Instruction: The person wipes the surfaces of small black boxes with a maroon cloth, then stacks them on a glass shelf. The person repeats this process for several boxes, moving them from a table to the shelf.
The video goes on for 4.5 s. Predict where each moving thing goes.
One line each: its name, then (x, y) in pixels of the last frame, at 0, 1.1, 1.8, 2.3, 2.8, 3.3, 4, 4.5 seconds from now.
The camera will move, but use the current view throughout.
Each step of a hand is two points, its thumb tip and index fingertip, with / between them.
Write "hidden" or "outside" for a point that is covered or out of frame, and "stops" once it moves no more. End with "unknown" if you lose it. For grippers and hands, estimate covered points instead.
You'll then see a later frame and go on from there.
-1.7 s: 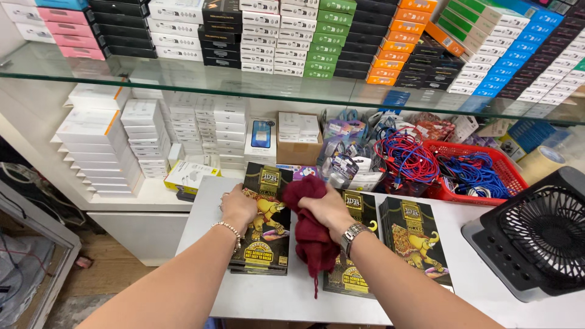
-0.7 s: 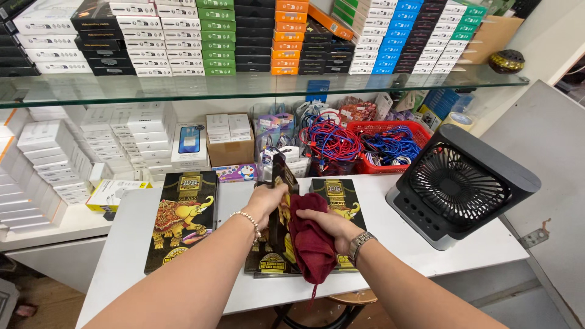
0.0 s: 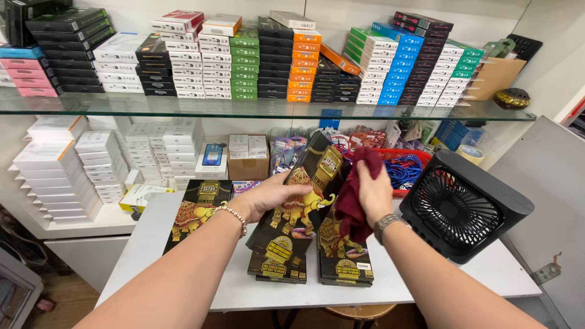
maroon cloth: (355, 196) (345, 170) (313, 194) (262, 219) (215, 221) (286, 240) (287, 192) (348, 198)
black box with gold elephant: (297, 201) (298, 186) (261, 180) (218, 210) (189, 221) stops
black box with gold elephant: (279, 256) (279, 256) (279, 256) (279, 256) (279, 256) (265, 241) (275, 198) (301, 200)
left hand: (311, 189)/(312, 181) (282, 161)/(295, 164) (245, 170)/(252, 170) (211, 185)/(206, 183) (186, 199)/(175, 195) (260, 215)/(261, 212) (269, 155)/(291, 166) (302, 177)/(305, 176)
right hand: (358, 158)/(362, 155) (353, 138)/(348, 137) (314, 169)/(317, 159) (251, 182)/(245, 195) (201, 188)/(201, 201) (288, 202)/(284, 213) (281, 174)/(291, 160) (350, 153)/(359, 148)

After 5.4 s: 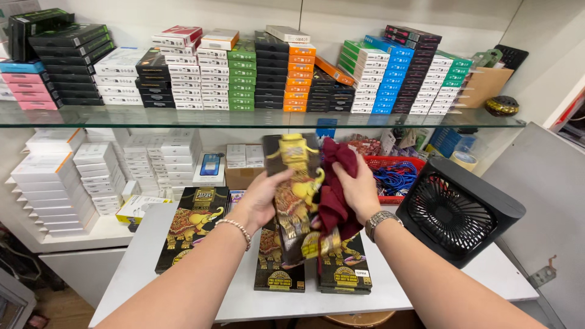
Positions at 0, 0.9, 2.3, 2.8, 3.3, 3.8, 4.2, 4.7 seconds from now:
maroon cloth: (335, 190) (315, 184) (241, 232) (293, 247) (294, 235) (286, 177) (295, 182) (312, 193)
black box with gold elephant: (300, 196) (275, 189) (190, 219) stops
black box with gold elephant: (276, 256) (276, 256) (276, 256) (274, 243) (272, 223) (282, 207) (285, 222) (268, 210)
left hand: (288, 169)/(296, 167) (259, 164)/(264, 167) (184, 198)/(176, 194) (266, 220)/(260, 224) (274, 207)/(281, 214) (278, 161)/(297, 176) (291, 195)/(296, 191) (287, 202)/(287, 198)
right hand: (339, 162)/(347, 150) (311, 158)/(306, 163) (223, 205)/(240, 198) (284, 219)/(297, 222) (294, 208)/(296, 210) (280, 192)/(286, 167) (298, 160)/(305, 144) (318, 152)/(312, 153)

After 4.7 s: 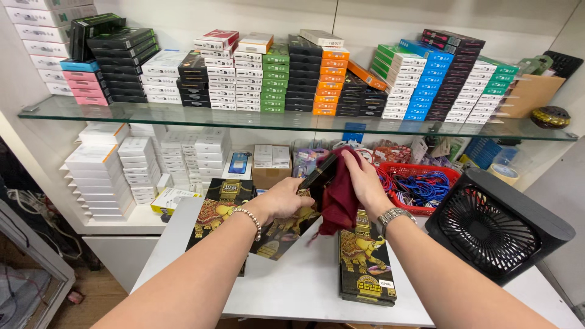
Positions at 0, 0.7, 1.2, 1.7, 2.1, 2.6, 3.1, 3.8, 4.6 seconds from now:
maroon cloth: (338, 196) (301, 204) (317, 244) stops
black box with gold elephant: (294, 210) (262, 171) (280, 194) (254, 199) (225, 207) (218, 212) hidden hidden hidden
stack of black elephant boxes: hidden hidden hidden hidden hidden hidden (227, 218) (219, 186) (235, 145)
left hand: (313, 204)/(312, 200) (253, 162)/(262, 161) (264, 169)/(275, 171) (234, 194)/(238, 192) (215, 204)/(215, 202) (215, 206)/(225, 219) (220, 213)/(226, 223) (207, 170)/(215, 184) (225, 125)/(238, 142)
right hand: (346, 155)/(340, 156) (302, 206)/(305, 185) (319, 209)/(320, 214) (272, 194)/(268, 193) (242, 212)/(241, 205) (237, 214)/(233, 224) (227, 218)/(224, 226) (223, 170)/(217, 185) (237, 130)/(232, 140)

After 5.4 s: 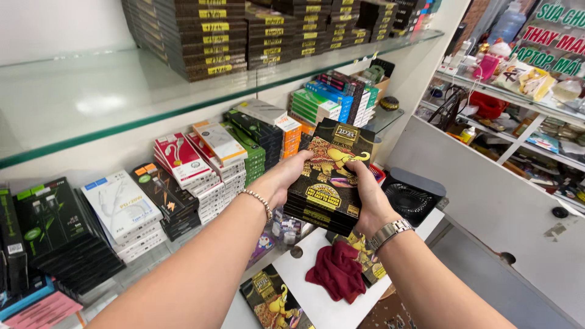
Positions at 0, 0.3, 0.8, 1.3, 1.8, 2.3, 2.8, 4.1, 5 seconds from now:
stack of black elephant boxes: (331, 175) (336, 139) (295, 75) (130, 3) (19, 46) outside outside outside outside
left hand: (311, 154)/(323, 167) (313, 111)/(326, 128) (249, 47)/(269, 72) outside/(82, 10) outside outside (18, 105)/outside (176, 48)/(167, 54) (131, 25)/(152, 33)
right hand: (347, 162)/(331, 171) (357, 124)/(340, 130) (309, 62)/(293, 68) outside/(164, 1) outside/(15, 31) outside/(22, 51) (2, 16)/(12, 44) (239, 57)/(231, 63) (218, 52)/(214, 57)

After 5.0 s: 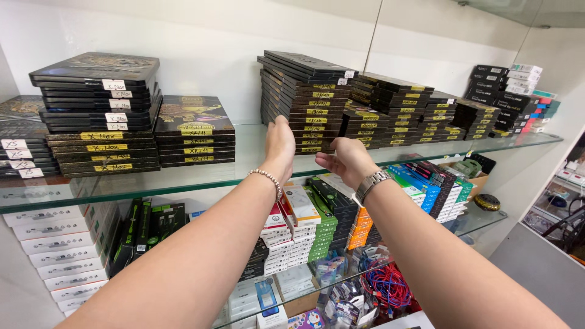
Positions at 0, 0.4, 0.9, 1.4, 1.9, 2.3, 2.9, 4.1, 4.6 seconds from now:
tall stack of black boxes: (303, 102) (303, 102) (308, 122) (334, 142) (385, 166) (470, 222) (464, 300) outside outside
left hand: (282, 121)/(291, 124) (265, 113)/(279, 132) (278, 107)/(303, 116) (304, 118)/(331, 131) (357, 139)/(333, 168) (428, 193)/(403, 214) (416, 274)/(395, 272) outside outside
right hand: (335, 142)/(330, 144) (352, 130)/(337, 144) (343, 113)/(317, 124) (371, 130)/(342, 147) (437, 149)/(393, 168) (522, 210)/(473, 218) (517, 314)/(468, 305) outside outside

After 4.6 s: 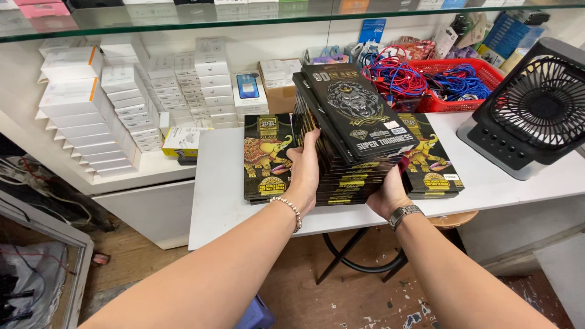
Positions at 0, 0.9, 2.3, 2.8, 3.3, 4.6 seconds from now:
stack of black elephant boxes: (269, 155) (269, 155) (263, 168) (251, 149) (207, 107) (299, 164)
left hand: (315, 132)/(307, 150) (317, 125)/(327, 131) (249, 163)/(259, 168) (236, 134)/(254, 143) (197, 100)/(198, 121) (279, 114)/(289, 130)
right hand: (380, 151)/(362, 155) (383, 137)/(370, 142) (280, 167)/(274, 177) (274, 135)/(262, 153) (341, 105)/(275, 108) (321, 110)/(299, 139)

